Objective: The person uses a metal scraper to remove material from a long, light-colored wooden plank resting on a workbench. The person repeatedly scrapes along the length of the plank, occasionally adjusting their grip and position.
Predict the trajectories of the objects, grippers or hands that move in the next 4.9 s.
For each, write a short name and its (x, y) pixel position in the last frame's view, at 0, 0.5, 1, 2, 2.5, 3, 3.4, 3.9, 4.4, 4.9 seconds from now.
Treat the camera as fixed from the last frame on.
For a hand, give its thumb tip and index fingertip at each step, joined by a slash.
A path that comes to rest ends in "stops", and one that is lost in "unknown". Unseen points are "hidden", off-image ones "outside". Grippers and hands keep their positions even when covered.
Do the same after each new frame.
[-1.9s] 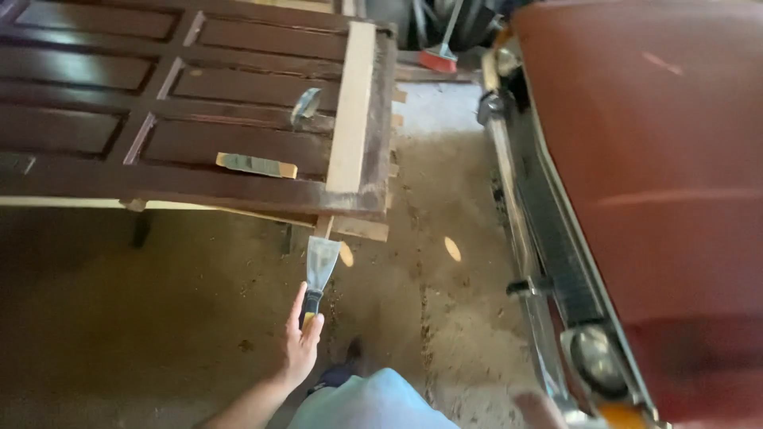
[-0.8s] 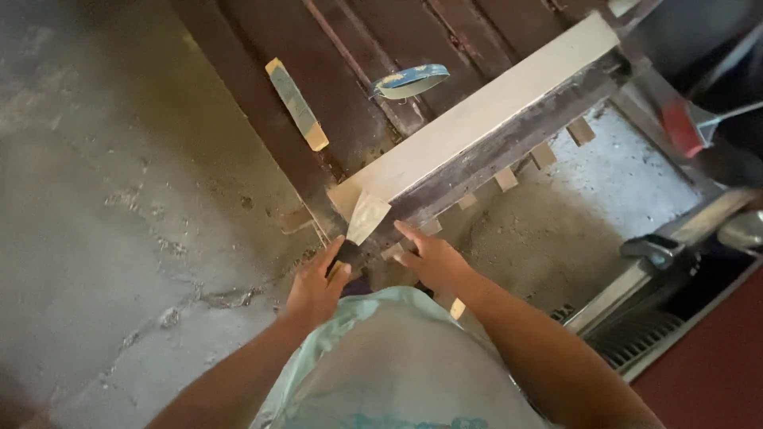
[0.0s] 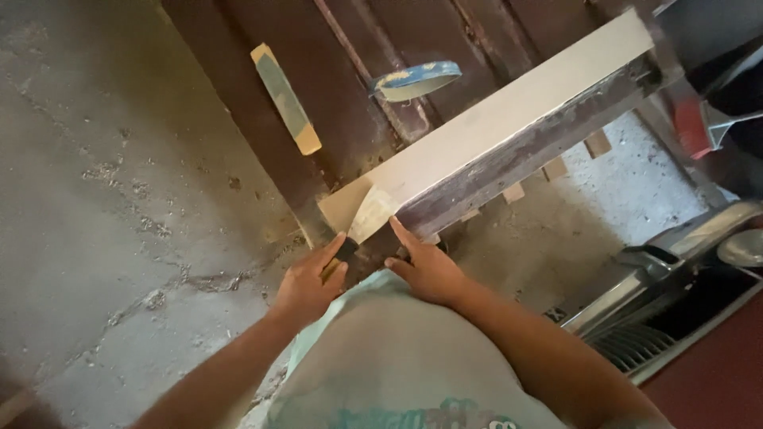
metal scraper with black and yellow handle: (364, 226) (373, 216) (370, 214) (379, 210) (382, 208) (376, 211) (389, 202) (395, 201) (409, 192) (421, 185)
left hand: (340, 266)/(342, 233) (347, 257)/(350, 225) (343, 255)/(347, 225) (350, 250)/(356, 220) (356, 249)/(359, 217) (349, 251)/(352, 220) (362, 243)/(365, 213) (370, 240)/(371, 209) (382, 230)/(386, 198) (392, 219)/(396, 191)
right hand: (388, 261)/(391, 218) (396, 255)/(400, 212) (396, 253)/(400, 211) (400, 253)/(405, 206) (405, 249)/(409, 207) (405, 249)/(404, 209) (410, 245)/(415, 204) (412, 242)/(419, 201) (420, 236)/(433, 194) (432, 226)/(442, 187)

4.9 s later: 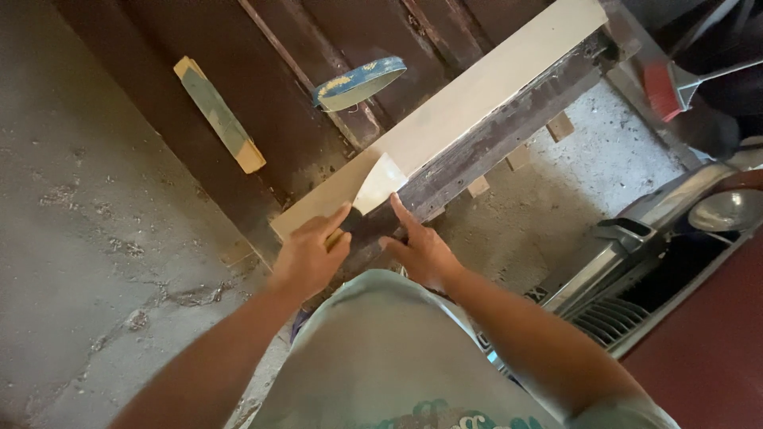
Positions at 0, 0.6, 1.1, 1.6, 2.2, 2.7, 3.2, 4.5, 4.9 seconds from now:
metal scraper with black and yellow handle: (371, 195) (367, 198) (373, 192) (382, 184) (371, 191) (380, 188) (395, 178) (405, 179) (408, 183)
left hand: (343, 236)/(346, 204) (342, 240)/(341, 208) (347, 232)/(347, 199) (356, 226)/(356, 192) (343, 234)/(343, 203) (354, 230)/(356, 198) (369, 216)/(371, 188) (383, 218)/(382, 192) (391, 228)/(384, 196)
right hand: (383, 241)/(392, 195) (385, 239)/(391, 196) (387, 242)/(394, 194) (386, 239)/(394, 191) (386, 242)/(390, 196) (389, 241)/(393, 196) (397, 237)/(403, 191) (457, 245)/(448, 221) (467, 226)/(460, 185)

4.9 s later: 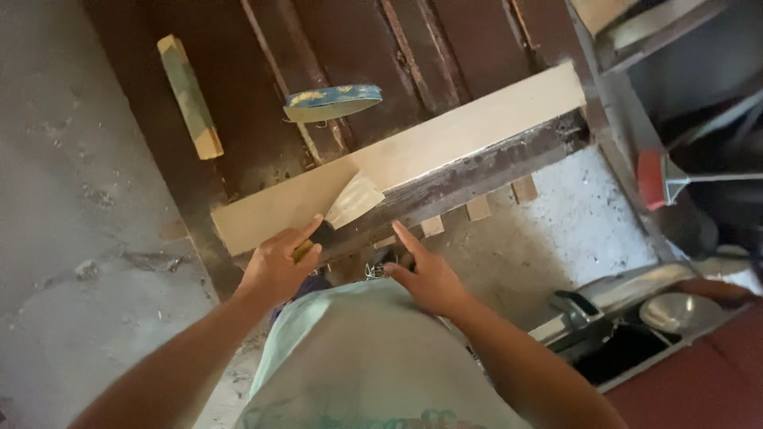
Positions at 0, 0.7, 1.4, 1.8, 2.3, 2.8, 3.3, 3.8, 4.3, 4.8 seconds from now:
metal scraper with black and yellow handle: (345, 211) (359, 201) (369, 202) (376, 197) (385, 194) (391, 190) (388, 193) (397, 187) stops
left hand: (314, 251)/(318, 218) (332, 244)/(334, 211) (343, 247)/(344, 217) (349, 242)/(352, 211) (358, 238)/(361, 207) (362, 234)/(365, 204) (360, 238)/(362, 207) (368, 229)/(371, 198) stops
right hand: (386, 268)/(396, 226) (363, 252)/(378, 205) (389, 253)/(389, 205) (393, 248)/(394, 202) (398, 244)/(402, 201) (402, 245)/(403, 200) (405, 244)/(405, 201) (410, 242)/(412, 196) (422, 239)/(422, 194) (432, 234)/(431, 193)

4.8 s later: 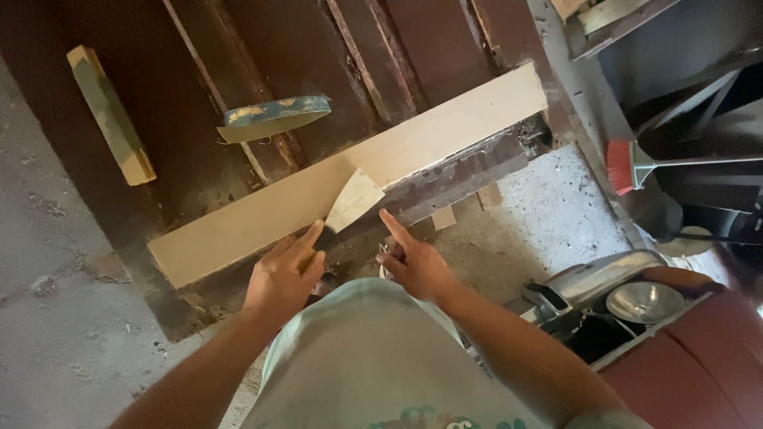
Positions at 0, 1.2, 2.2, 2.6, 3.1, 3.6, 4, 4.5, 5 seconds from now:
metal scraper with black and yellow handle: (346, 211) (374, 200) (405, 178) (420, 172) (425, 168) (427, 168) (429, 166) (451, 154) (449, 169)
left hand: (318, 260)/(318, 226) (346, 246)/(348, 211) (377, 218)/(379, 188) (392, 212)/(394, 181) (397, 202)/(398, 172) (398, 204)/(400, 175) (398, 201)/(403, 171) (422, 186)/(427, 160) (448, 209)/(419, 179)
right hand: (383, 260)/(383, 214) (407, 258)/(400, 214) (412, 253)/(403, 211) (414, 253)/(405, 212) (414, 248)/(404, 209) (419, 249)/(405, 211) (417, 250)/(404, 212) (421, 248)/(410, 220) (494, 241)/(475, 225)

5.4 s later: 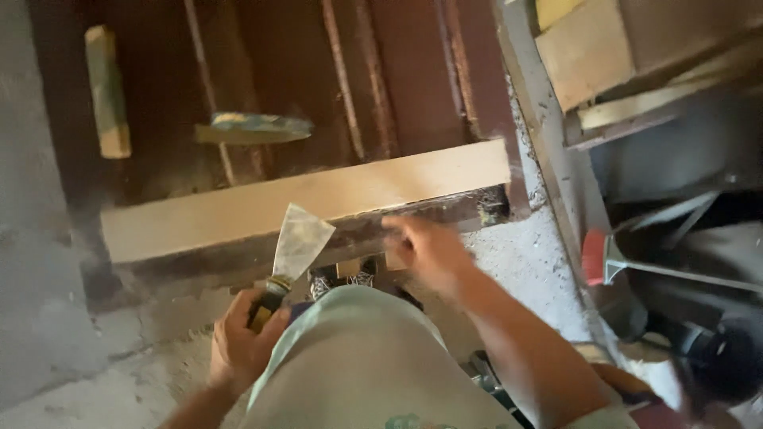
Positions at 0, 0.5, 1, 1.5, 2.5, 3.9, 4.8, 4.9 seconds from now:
metal scraper with black and yellow handle: (290, 262) (296, 287) (326, 337) (395, 287) (492, 194) (473, 197) (444, 208) (432, 211)
chisel with dark handle: hidden (410, 122) (462, 101) (440, 105) stops
left hand: (281, 314)/(272, 300) (312, 337)/(300, 337) (353, 373)/(354, 370) (441, 301)/(437, 290) (525, 230)/(481, 206) (512, 218)/(461, 201) (480, 225)/(429, 210) (469, 232)/(421, 215)
right hand: (389, 240)/(386, 221) (399, 129)/(395, 114) (410, 138)/(400, 115) (458, 324)/(430, 280) (539, 203)/(514, 185) (518, 201)/(491, 186) (483, 213)/(457, 194) (475, 219)/(449, 200)

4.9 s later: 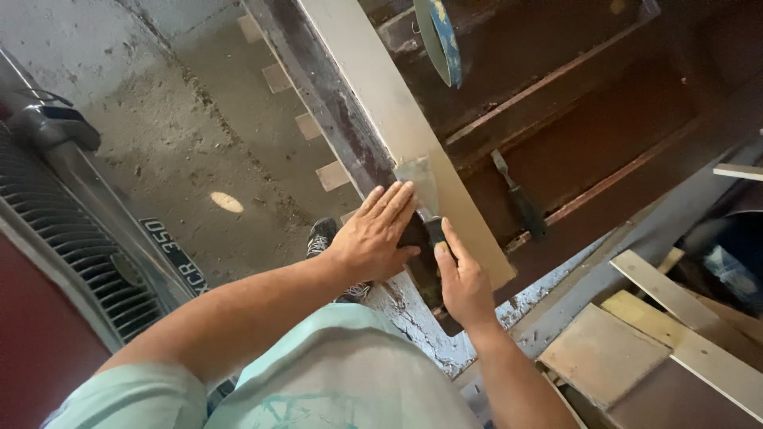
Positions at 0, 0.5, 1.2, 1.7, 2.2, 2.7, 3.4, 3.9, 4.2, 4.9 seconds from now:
metal scraper with black and yellow handle: (427, 205) (424, 199) (419, 202) (410, 185) (402, 174) (393, 152) (390, 151) (382, 131) (380, 132) (357, 89)
left hand: (418, 257)/(416, 200) (413, 253)/(415, 193) (414, 249)/(412, 194) (409, 235)/(405, 175) (401, 228)/(398, 166) (393, 208)/(389, 145) (390, 210)/(389, 148) (378, 188)/(376, 126) (378, 192)/(377, 134) (357, 139)/(351, 83)
right hand: (438, 248)/(443, 220) (433, 240)/(438, 217) (422, 243)/(434, 217) (414, 226)/(423, 199) (406, 211)/(416, 185) (399, 194)/(411, 171) (397, 191)/(409, 172) (386, 169)/(401, 151) (389, 168)/(403, 152) (364, 123)/(376, 107)

